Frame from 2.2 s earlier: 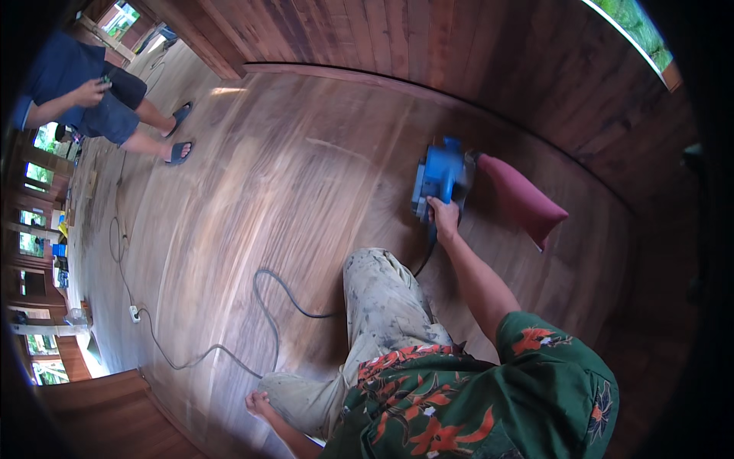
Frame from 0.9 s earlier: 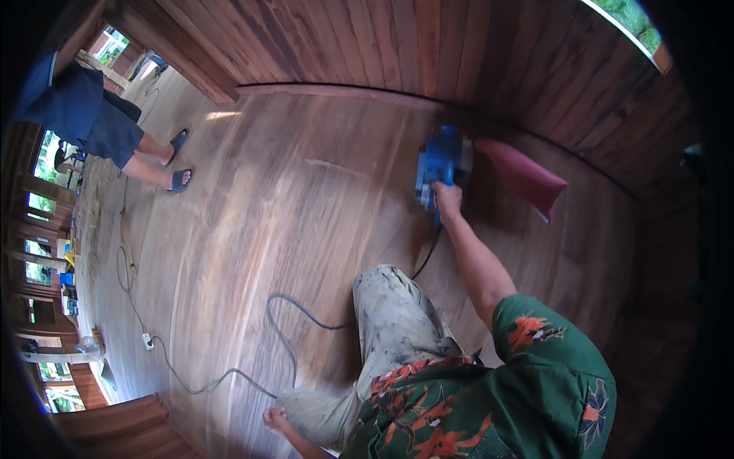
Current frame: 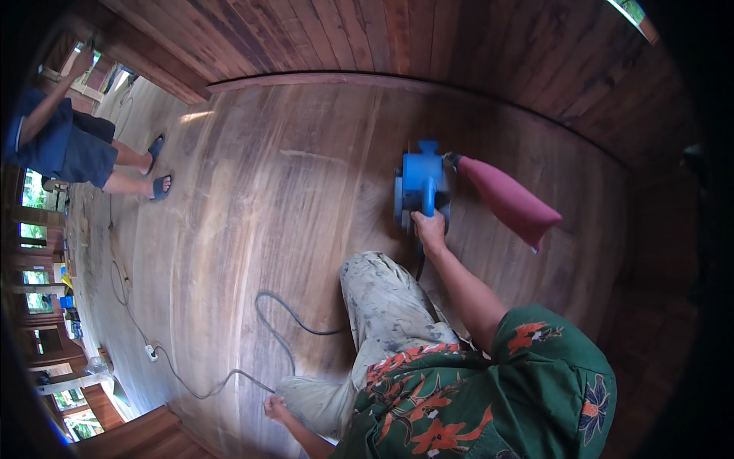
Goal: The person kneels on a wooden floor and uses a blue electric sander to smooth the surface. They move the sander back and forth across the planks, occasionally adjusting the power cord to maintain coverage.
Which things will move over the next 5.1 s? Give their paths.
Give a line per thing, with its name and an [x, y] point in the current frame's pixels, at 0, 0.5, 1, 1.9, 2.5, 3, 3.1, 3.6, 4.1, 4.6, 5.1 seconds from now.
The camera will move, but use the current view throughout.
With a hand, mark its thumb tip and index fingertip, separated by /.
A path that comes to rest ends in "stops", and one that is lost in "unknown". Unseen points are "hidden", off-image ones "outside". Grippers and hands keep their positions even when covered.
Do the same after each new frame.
blue electric sander with pink dust bag: [422, 184] [425, 137] [457, 200] [463, 213] [464, 212] [466, 212] [466, 213] [460, 209] stops
left hand: [271, 398]/[271, 395] [275, 402]/[277, 399] [272, 397]/[272, 393] [271, 372]/[272, 370] [272, 380]/[273, 380] [275, 374]/[273, 376] [274, 374]/[273, 375] [273, 383]/[272, 384] [268, 377]/[266, 378] [264, 372]/[261, 372] [295, 274]/[292, 270]
right hand: [414, 214]/[417, 219] [418, 157]/[418, 163] [446, 231]/[445, 237] [448, 241]/[447, 243] [447, 237]/[449, 239] [449, 239]/[448, 242] [449, 238]/[448, 241] [449, 240]/[451, 239] [447, 242]/[449, 245] [443, 245]/[444, 248] [440, 246]/[444, 251]

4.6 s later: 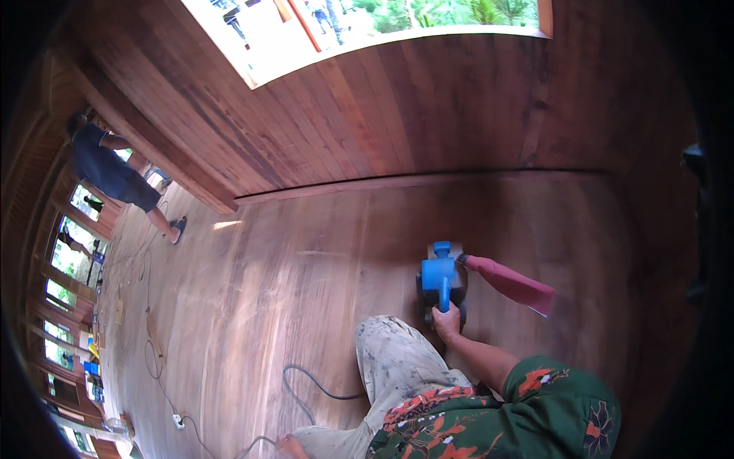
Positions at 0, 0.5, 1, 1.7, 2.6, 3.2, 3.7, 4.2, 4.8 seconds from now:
blue electric sander with pink dust bag: [442, 279] [443, 275] [445, 279] [451, 253] [457, 329] [452, 265] [461, 289] [448, 305] [450, 274]
left hand: [286, 435]/[284, 436] [313, 349]/[311, 347] [383, 338]/[366, 343] [374, 350]/[352, 357] [374, 354]/[352, 367] [375, 355]/[351, 362] [374, 353]/[348, 366] [369, 357]/[344, 368] [373, 357]/[355, 368]
right hand: [434, 307]/[436, 310] [430, 308]/[438, 314] [439, 303]/[445, 312] [444, 266]/[448, 273] [446, 357]/[451, 364] [447, 279]/[451, 286] [453, 316]/[458, 321] [440, 334]/[446, 340] [445, 296]/[449, 302]

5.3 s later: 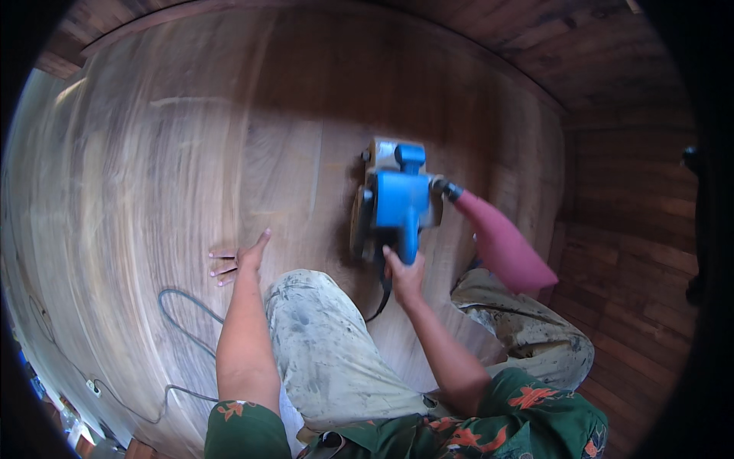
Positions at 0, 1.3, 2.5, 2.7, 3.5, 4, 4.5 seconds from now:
blue electric sander with pink dust bag: [400, 202] [404, 135] [401, 98] [417, 96] [436, 136] [441, 109] [455, 118]
left hand: [272, 232]/[242, 254] [272, 232]/[226, 254] [282, 222]/[233, 239] [288, 211]/[238, 236] [329, 341]/[315, 317] [412, 210]/[391, 196] [449, 149]/[431, 144]
right hand: [385, 248]/[391, 256] [396, 168]/[401, 178] [409, 106]/[400, 111] [428, 112]/[420, 115] [428, 155]/[421, 158] [433, 129]/[428, 128] [445, 140]/[433, 134]

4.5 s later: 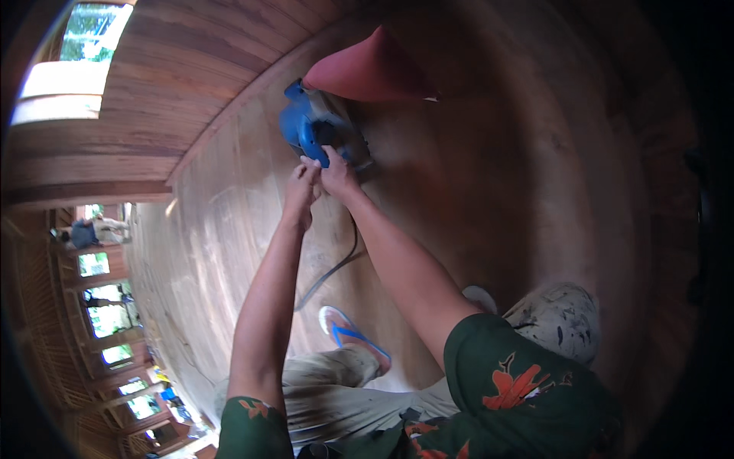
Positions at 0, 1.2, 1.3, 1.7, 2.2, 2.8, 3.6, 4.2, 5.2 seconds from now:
blue electric sander with pink dust bag: [315, 129] [314, 127] [315, 128] [312, 125] [311, 107] [309, 98] [306, 94] [325, 109] [318, 90]
left hand: [316, 163]/[315, 164] [333, 143]/[326, 143] [332, 145]/[324, 143] [328, 143]/[322, 139] [326, 127]/[322, 123] [321, 114]/[317, 111] [319, 108]/[314, 106] [345, 128]/[339, 125] [328, 105]/[325, 102]
right hand: [304, 161]/[320, 151] [505, 184]/[494, 158] [544, 170]/[544, 142] [579, 154]/[596, 140] [580, 157]/[594, 144] [584, 162]/[597, 148] [582, 163]/[595, 149] [578, 158]/[588, 145] [578, 162]/[589, 147]

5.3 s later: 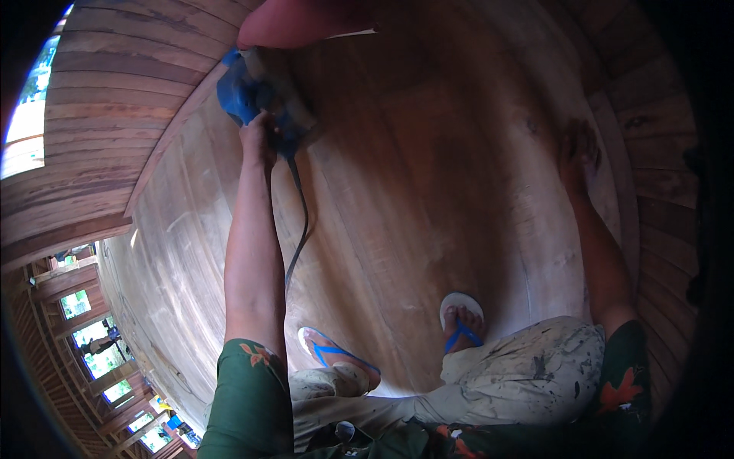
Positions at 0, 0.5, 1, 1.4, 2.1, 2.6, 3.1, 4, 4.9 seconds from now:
blue electric sander with pink dust bag: [256, 95] [249, 128] [266, 113] [276, 103] [264, 133] [254, 151] [259, 144] [331, 80] [293, 102]
left hand: [270, 113]/[266, 111] [268, 144]/[262, 142] [285, 131]/[279, 130] [293, 121]/[287, 119] [279, 161]/[273, 156] [269, 175]/[264, 172] [278, 171]/[272, 166] [366, 108]/[363, 105] [324, 122]/[321, 121]

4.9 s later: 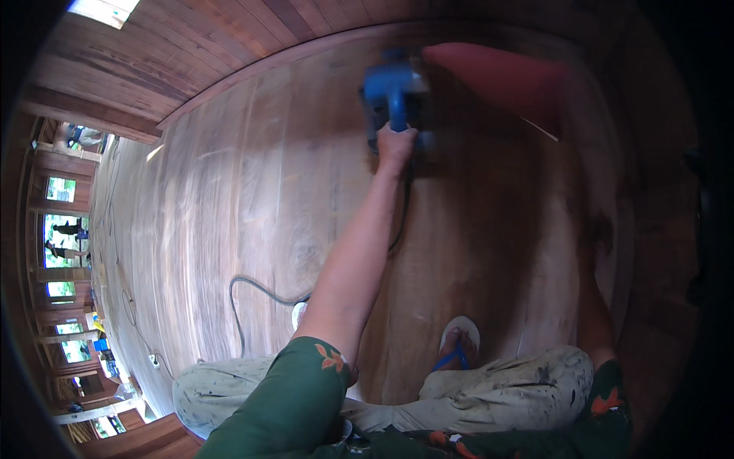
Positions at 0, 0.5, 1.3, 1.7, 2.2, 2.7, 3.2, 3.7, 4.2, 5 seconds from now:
blue electric sander with pink dust bag: [395, 101] [360, 107] [373, 107] [380, 101] [375, 101] [375, 101] [373, 96] [381, 96] stops
left hand: [412, 130]/[409, 129] [377, 135]/[374, 133] [386, 135]/[383, 131] [391, 129]/[388, 126] [384, 125]/[381, 123] [385, 127]/[382, 122] [383, 123]/[380, 118] [394, 129]/[392, 123] stops

